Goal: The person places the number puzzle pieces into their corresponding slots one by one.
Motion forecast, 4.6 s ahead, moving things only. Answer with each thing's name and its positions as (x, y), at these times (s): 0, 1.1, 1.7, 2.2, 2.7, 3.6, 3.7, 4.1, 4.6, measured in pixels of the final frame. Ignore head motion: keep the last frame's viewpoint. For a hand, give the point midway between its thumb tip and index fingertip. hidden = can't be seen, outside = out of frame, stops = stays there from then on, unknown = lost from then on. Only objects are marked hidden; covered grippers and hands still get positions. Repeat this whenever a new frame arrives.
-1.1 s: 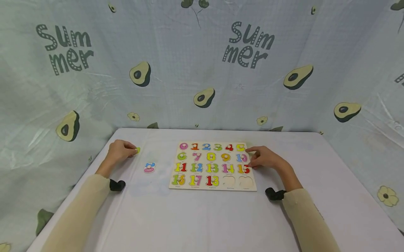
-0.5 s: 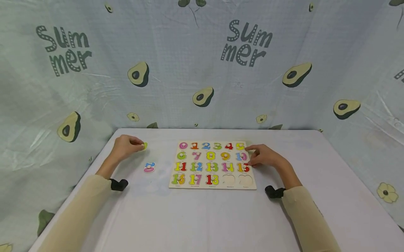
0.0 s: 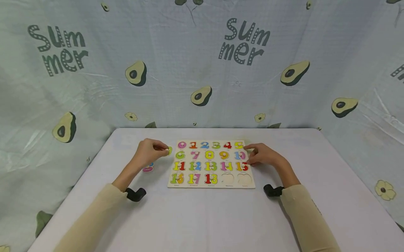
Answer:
yellow-green number 19 puzzle piece: (169, 150) (218, 163) (229, 176) stops
left hand: (165, 151) (215, 164) (227, 175) (228, 178) (227, 179) (226, 177) (226, 176) (215, 169) (172, 160)

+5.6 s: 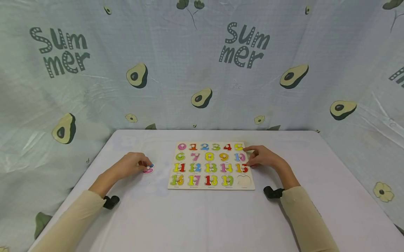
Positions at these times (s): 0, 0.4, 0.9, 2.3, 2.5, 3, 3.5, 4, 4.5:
blue-pink number 20 puzzle piece: (149, 169) (149, 169) (151, 167) (191, 160) (199, 160) (218, 160) (243, 169) (248, 177) hidden
left hand: (146, 168) (146, 167) (150, 165) (188, 161) (196, 160) (216, 160) (238, 169) (246, 177) unknown

